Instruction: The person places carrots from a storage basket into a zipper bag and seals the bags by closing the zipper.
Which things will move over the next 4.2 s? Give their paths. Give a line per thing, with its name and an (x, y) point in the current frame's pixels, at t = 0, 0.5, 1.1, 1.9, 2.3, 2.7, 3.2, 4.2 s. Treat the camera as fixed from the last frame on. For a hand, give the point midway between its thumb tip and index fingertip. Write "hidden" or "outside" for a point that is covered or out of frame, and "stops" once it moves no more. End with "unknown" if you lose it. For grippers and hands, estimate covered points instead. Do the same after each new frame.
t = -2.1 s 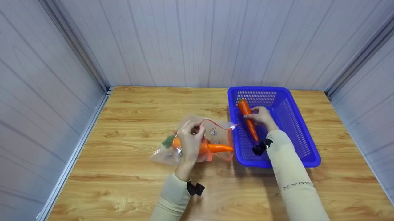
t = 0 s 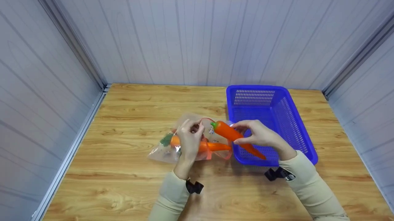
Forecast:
clear zipper bag with red seal: (192, 140) (192, 140) (193, 140) (194, 138) (194, 139) (195, 139) (198, 138) (200, 138)
orange carrot with short stem: (237, 139) (229, 146) (215, 144) (205, 142) (201, 144) (200, 145) (197, 147) (194, 147)
orange carrot with green leaves: (203, 146) (203, 146) (203, 146) (203, 146) (201, 149) (198, 150) (196, 150) (191, 151)
left hand: (200, 121) (201, 121) (201, 121) (203, 119) (203, 118) (201, 117) (200, 115) (198, 112)
right hand: (230, 134) (219, 143) (207, 144) (196, 136) (201, 136) (206, 137) (223, 128) (232, 125)

